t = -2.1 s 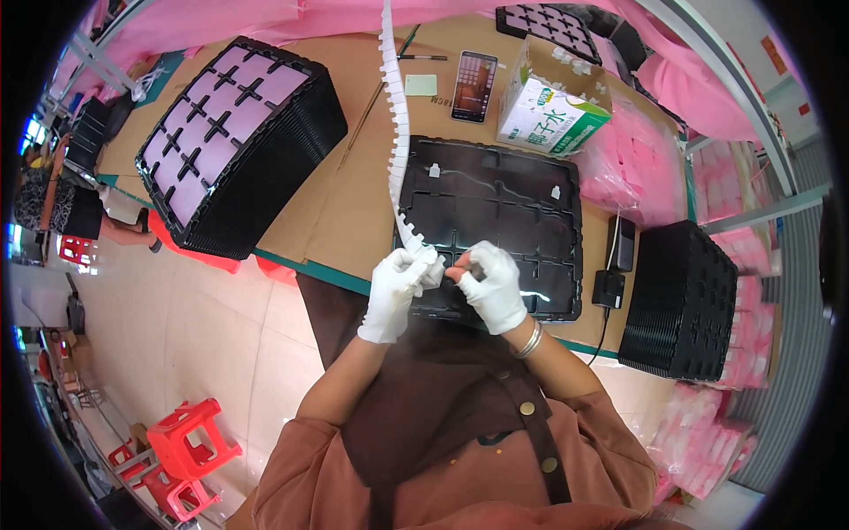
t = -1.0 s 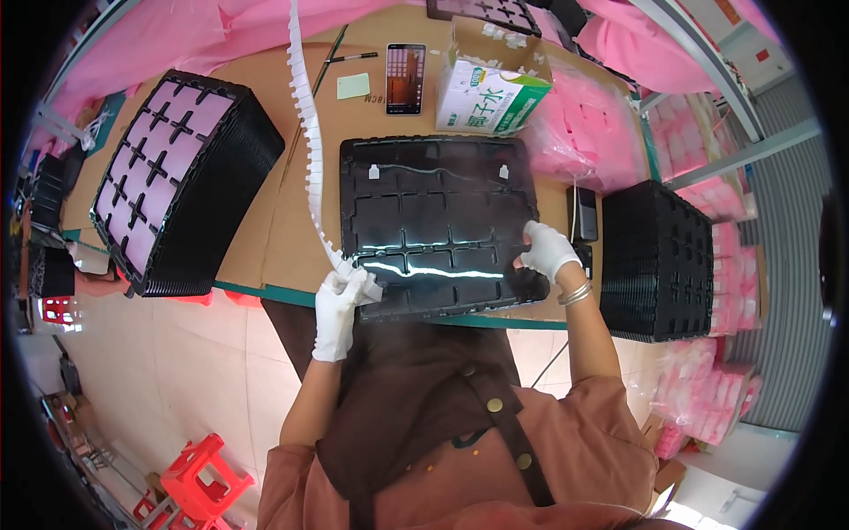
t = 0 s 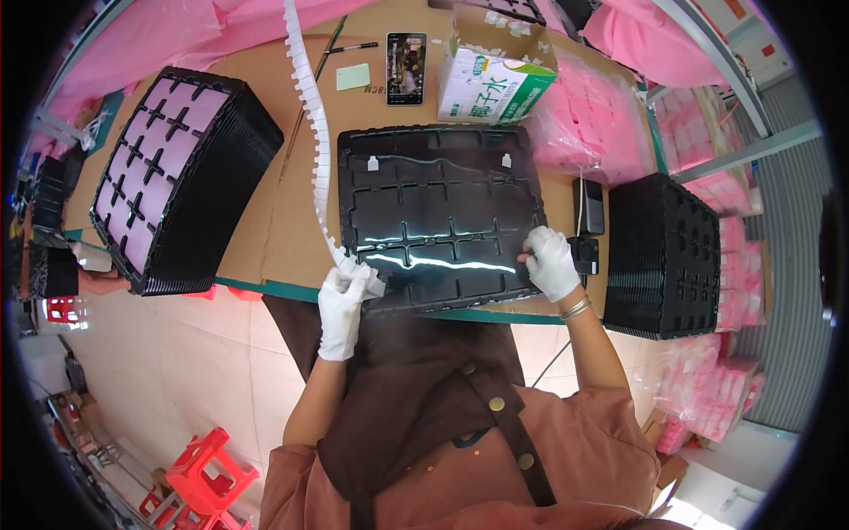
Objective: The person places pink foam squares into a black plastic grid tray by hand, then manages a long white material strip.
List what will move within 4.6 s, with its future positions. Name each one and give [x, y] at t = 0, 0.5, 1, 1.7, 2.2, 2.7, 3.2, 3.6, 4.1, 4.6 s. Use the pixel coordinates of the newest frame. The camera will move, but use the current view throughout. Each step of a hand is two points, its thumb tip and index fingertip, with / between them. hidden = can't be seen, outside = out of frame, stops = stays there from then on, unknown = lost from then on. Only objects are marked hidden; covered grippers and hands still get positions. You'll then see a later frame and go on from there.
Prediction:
long white strip of adhesive tabs: [321, 143] [319, 143] [316, 134] [318, 129] [312, 136] [305, 133] [296, 156] [259, 176] [256, 144] [280, 128]
small white tab: [373, 164] [373, 164] [373, 164] [373, 164] [373, 164] [375, 166] [383, 171] [451, 166] hidden hidden
left hand: [364, 272]/[362, 271] [365, 269]/[363, 267] [368, 272]/[365, 265] [368, 276]/[363, 264] [368, 278]/[364, 267] [370, 273]/[371, 265] [316, 277]/[315, 270] [290, 280]/[292, 277] [256, 276]/[256, 277] [304, 242]/[284, 230]
right hand: [523, 256]/[531, 249] [523, 253]/[539, 224] [521, 166]/[511, 152] [514, 160]/[512, 159] [434, 166]/[428, 167] [391, 164]/[387, 162] [397, 169]/[392, 170] [476, 160]/[473, 163] [595, 91]/[598, 88] [601, 134]/[598, 122]

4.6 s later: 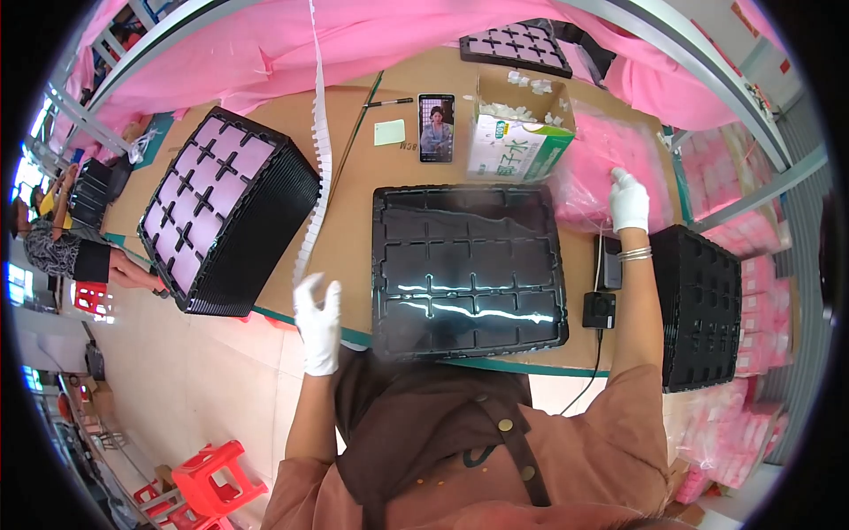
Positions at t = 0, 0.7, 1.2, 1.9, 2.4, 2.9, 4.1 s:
pink sheet of foam squares: [604, 172] [515, 222] [429, 281] [431, 269] [432, 265] [428, 265] [464, 276]
pink sheet of foam squares: hidden [559, 228] [469, 200] [584, 176] [626, 188] [618, 180] [618, 180]
left hand: [335, 288]/[317, 276] [475, 278]/[487, 282] [374, 295]/[377, 296] [373, 297]/[375, 296] [377, 293]/[382, 295] [369, 293]/[372, 292] [404, 300]/[395, 282]
right hand: [616, 185]/[613, 173] [515, 317]/[508, 304] [562, 232]/[575, 215] [648, 175]/[645, 159] [691, 259]/[704, 249] [501, 235]/[502, 228] [541, 259]/[544, 235]

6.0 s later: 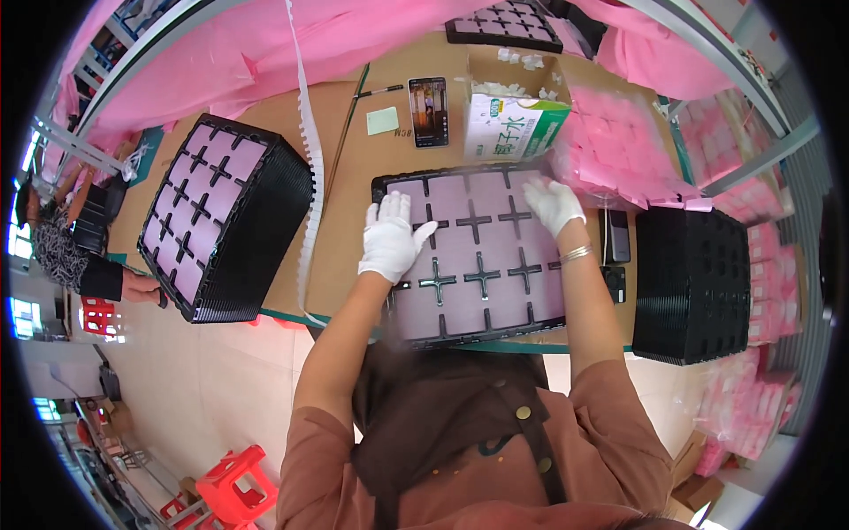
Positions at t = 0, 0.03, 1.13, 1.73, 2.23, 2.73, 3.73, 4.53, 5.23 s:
long white strip of adhesive tabs: [316, 179] [316, 179] [316, 179] [316, 179] [315, 188] [304, 190] [298, 195] [293, 205] [309, 215]
black plastic grid tray: [475, 252] [475, 252] [382, 248] [198, 199] [200, 206] stops
pink sheet of foam squares: [475, 252] [476, 252] [383, 247] [196, 198] [199, 204] stops
small white tab: hidden hidden hidden hidden hidden hidden [349, 298] [395, 214] [395, 212]
left hand: [432, 226]/[407, 197] [428, 228]/[401, 200] [299, 342]/[280, 326] [178, 283]/[177, 280] [263, 315]/[260, 309] [318, 312]/[313, 308] [334, 292]/[340, 297] [347, 293]/[353, 297] [374, 291]/[374, 304]
right hand: [545, 182]/[536, 175] [553, 184]/[545, 177] [549, 266]/[540, 262] [383, 296]/[379, 292] [328, 217]/[332, 208] [337, 293]/[340, 292] [373, 292]/[376, 287] [404, 230]/[410, 220] [391, 312]/[395, 314]

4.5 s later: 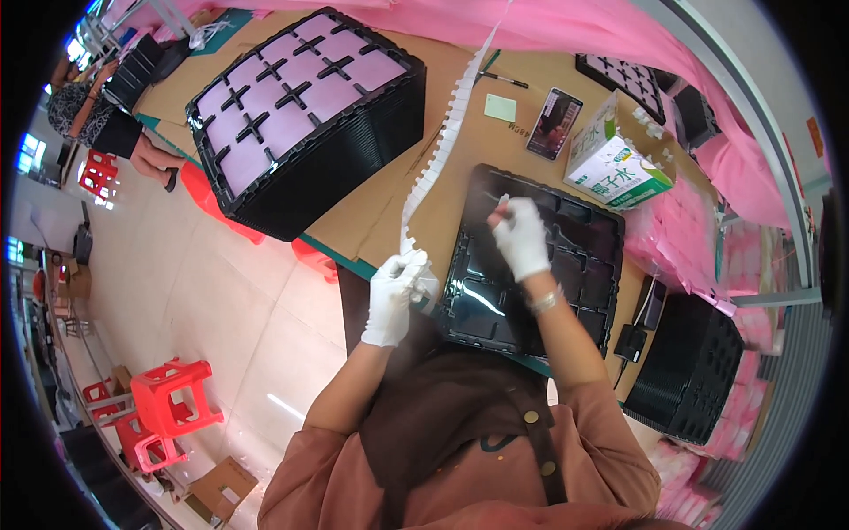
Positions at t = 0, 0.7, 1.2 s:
long white strip of adhesive tabs: [442, 148] [476, 173] [448, 179]
left hand: [420, 258]/[422, 264] [453, 267]/[447, 280] [436, 269]/[436, 272]
right hand: [492, 220]/[501, 213] [460, 295]/[459, 297] [461, 313]/[468, 314]

